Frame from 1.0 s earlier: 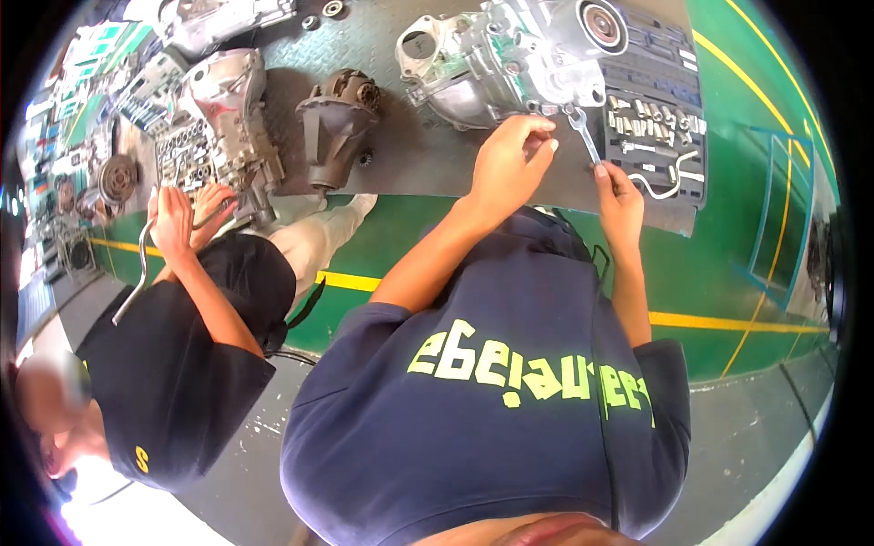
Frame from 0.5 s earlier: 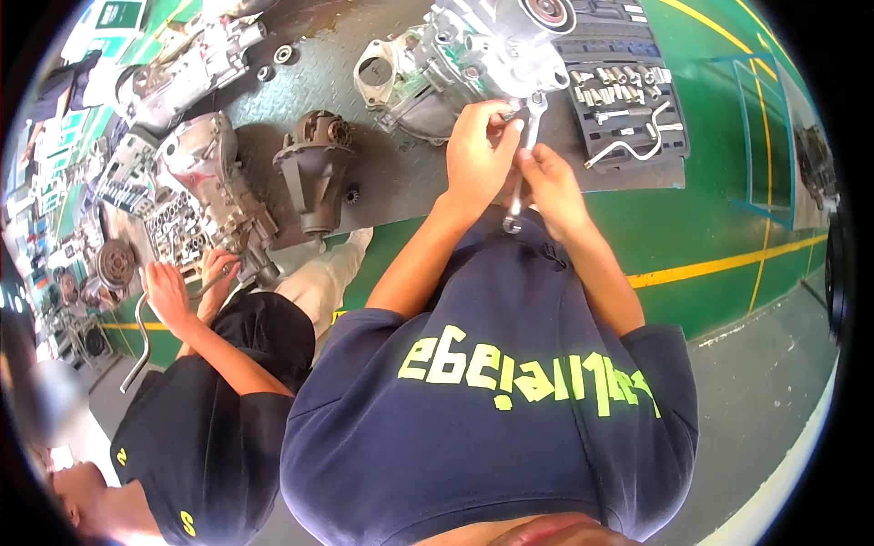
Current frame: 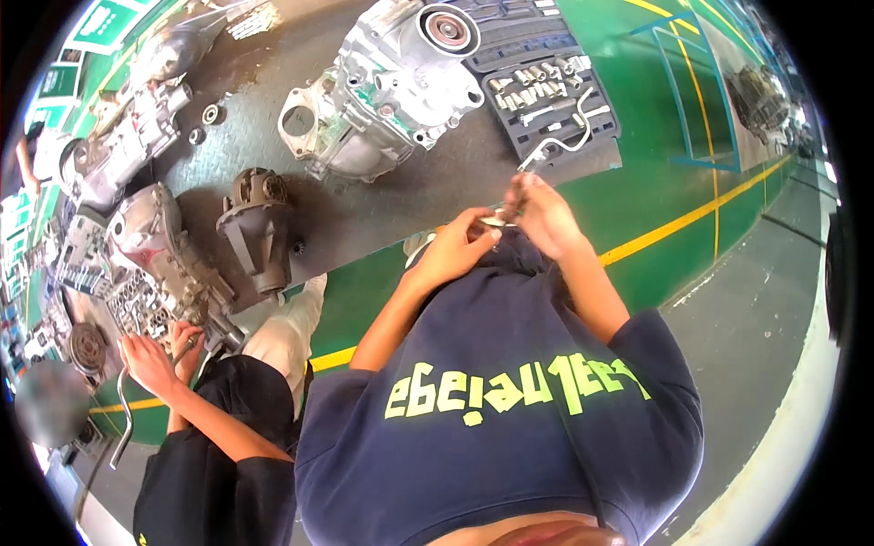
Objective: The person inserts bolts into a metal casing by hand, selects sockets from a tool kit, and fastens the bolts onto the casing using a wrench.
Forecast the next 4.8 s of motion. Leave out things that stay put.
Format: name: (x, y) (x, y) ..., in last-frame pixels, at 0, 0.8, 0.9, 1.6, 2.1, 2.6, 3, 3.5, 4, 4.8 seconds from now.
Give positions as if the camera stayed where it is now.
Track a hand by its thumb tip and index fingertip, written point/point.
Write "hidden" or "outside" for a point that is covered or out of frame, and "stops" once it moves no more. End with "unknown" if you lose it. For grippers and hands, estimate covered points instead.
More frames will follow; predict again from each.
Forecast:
silver combination wrench: (507, 216) (536, 151) (536, 153) (552, 130) (552, 130) (552, 130) (552, 130) (552, 130) hidden hidden
bent metal speed handle wrench: (571, 147) (571, 147) (571, 147) (591, 146) (620, 205) (477, 449) (431, 488) (576, 307) (562, 324) (434, 476)
left hand: (493, 232)/(491, 215) (454, 287)/(449, 279) (450, 290)/(446, 282) (437, 292)/(434, 285) (450, 264)/(446, 258) (418, 328)/(415, 316) (393, 367)/(394, 358) (393, 365)/(396, 363) (437, 424)/(439, 420) (387, 461)/(386, 455)
right hand: (526, 180)/(515, 183) (536, 128)/(535, 125) (540, 130)/(537, 123) (560, 148)/(564, 139) (552, 169)/(561, 165) (480, 297)/(482, 281) (474, 333)/(484, 318) (580, 193)/(575, 210) (556, 222)/(550, 227) (451, 397)/(460, 385)

